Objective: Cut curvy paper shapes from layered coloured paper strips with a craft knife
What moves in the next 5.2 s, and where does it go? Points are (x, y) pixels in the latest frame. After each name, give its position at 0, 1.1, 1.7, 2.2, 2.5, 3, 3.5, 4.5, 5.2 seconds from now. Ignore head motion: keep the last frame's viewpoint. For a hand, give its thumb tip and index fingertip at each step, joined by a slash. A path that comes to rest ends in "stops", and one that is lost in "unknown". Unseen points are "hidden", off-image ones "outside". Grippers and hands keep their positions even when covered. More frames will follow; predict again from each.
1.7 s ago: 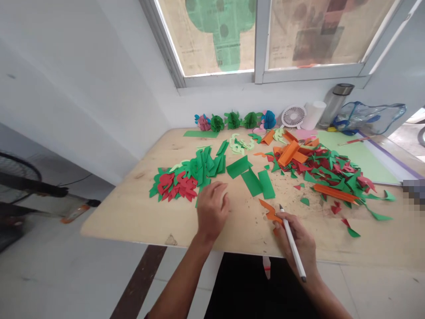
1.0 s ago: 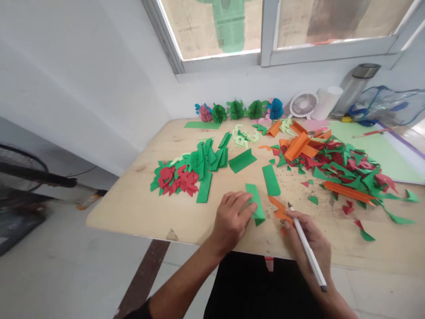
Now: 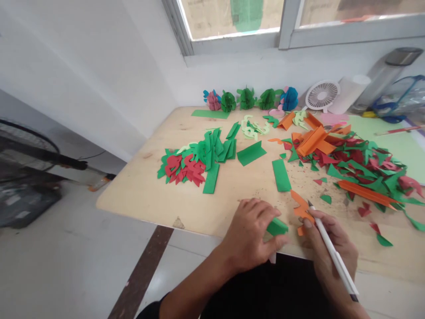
white pen: (333, 252) (326, 249) (312, 252) (314, 253) (324, 253) (300, 244) (288, 240) (274, 216) (274, 216)
orange curvy paper template: (302, 210) (297, 209) (282, 213) (285, 213) (290, 211) (272, 213) (265, 212) (258, 196) (258, 196)
folded green paper strip: (276, 227) (263, 222) (270, 230) (271, 231) (264, 207) (264, 213) (263, 214) (263, 218) (265, 217)
left hand: (289, 235)/(281, 218) (251, 212)/(254, 214) (265, 229)/(267, 226) (265, 249)/(273, 244) (253, 225)/(262, 216) (263, 234)/(266, 225) (259, 229)/(266, 222) (257, 224)/(263, 214) (253, 270)/(263, 259)
right hand: (305, 219)/(307, 213) (303, 221)/(302, 215) (290, 224)/(288, 219) (291, 224)/(291, 219) (295, 222)/(296, 216) (279, 222)/(278, 215) (271, 223)/(265, 211) (258, 206)/(253, 198) (259, 207)/(253, 199)

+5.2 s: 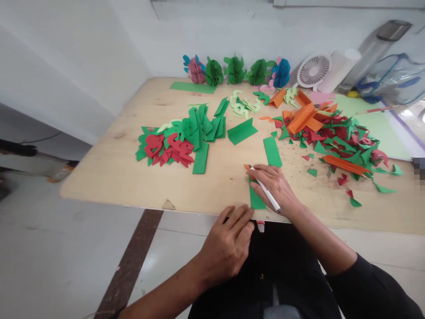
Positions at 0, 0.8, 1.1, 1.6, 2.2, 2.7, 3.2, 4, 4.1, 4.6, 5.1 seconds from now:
white pen: (266, 191) (294, 206) (293, 207) (276, 209) (275, 209) (274, 208) stops
orange curvy paper template: (250, 174) (256, 183) (254, 189) (254, 187) (255, 191) stops
left hand: (248, 238)/(256, 228) (243, 171)/(251, 172) (247, 176)/(254, 174) (255, 200)/(251, 201) (257, 207)/(253, 211) (257, 206)/(255, 210) (259, 203)/(257, 205) (247, 191)/(249, 191) (247, 191)/(249, 192) (248, 189)/(248, 192) (249, 194)/(250, 191)
right hand: (252, 183)/(245, 177) (278, 190)/(270, 183) (277, 191)/(270, 183) (264, 197)/(256, 186) stops

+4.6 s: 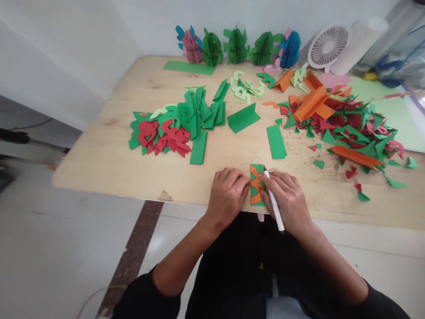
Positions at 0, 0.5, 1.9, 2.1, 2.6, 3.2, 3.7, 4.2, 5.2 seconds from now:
left hand: (250, 182)/(249, 184) (251, 187)/(251, 184) (254, 199)/(252, 192) (255, 200)/(253, 190) (255, 201)/(256, 190) (255, 200)/(257, 189) (256, 200)/(257, 189) (256, 200)/(257, 189) (246, 199)/(250, 191)

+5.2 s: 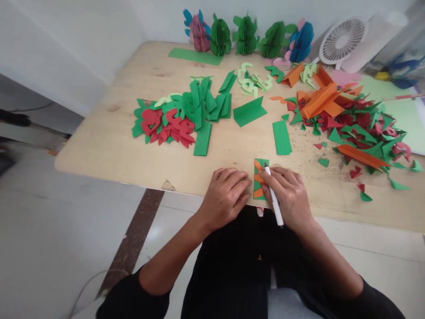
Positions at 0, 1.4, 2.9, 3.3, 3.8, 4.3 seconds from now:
white pen: (274, 196) (274, 196) (289, 182) (286, 183) (287, 183) (295, 175)
left hand: (249, 192)/(253, 185) (254, 192)/(256, 180) (256, 193)/(259, 176) stops
right hand: (265, 185)/(259, 176) (264, 186)/(256, 172) (270, 169)/(264, 161) (268, 170)/(262, 162) (267, 170)/(261, 163) (270, 162)/(263, 161)

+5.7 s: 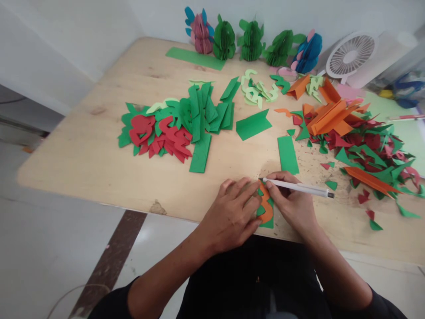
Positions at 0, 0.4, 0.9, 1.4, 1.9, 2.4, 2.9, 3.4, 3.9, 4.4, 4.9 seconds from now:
white pen: (297, 187) (298, 190) (303, 198) (307, 207) (309, 217) (309, 223) (308, 224) (310, 217) (314, 224) (316, 231) (315, 238)
right hand: (267, 182)/(266, 184) (268, 184)/(267, 187) (271, 190)/(270, 191) (276, 197)/(274, 197) (278, 203)/(276, 203) (279, 208)/(277, 208) (279, 209)/(277, 208) (276, 208)/(274, 209) (279, 212)/(277, 211) (281, 217)/(279, 216) (283, 220)/(281, 221)

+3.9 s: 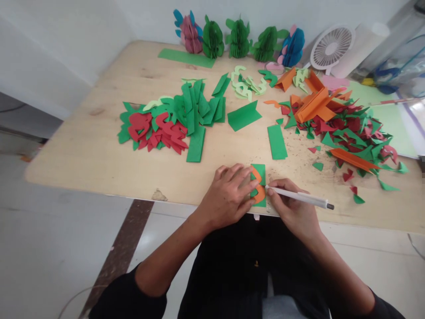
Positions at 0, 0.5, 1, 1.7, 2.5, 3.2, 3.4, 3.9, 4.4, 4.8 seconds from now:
white pen: (299, 197) (301, 204) (300, 209) (300, 210) (300, 210) (301, 214) (306, 215) (302, 220) (295, 224) (294, 224)
right hand: (268, 190)/(268, 190) (271, 195)/(270, 195) (272, 197)/(271, 198) (272, 198)/(271, 198) (273, 199)/(271, 199) (275, 201)/(273, 203) (274, 203)/(272, 204) (270, 208)/(268, 208) (265, 212)/(262, 214) (265, 212)/(261, 215)

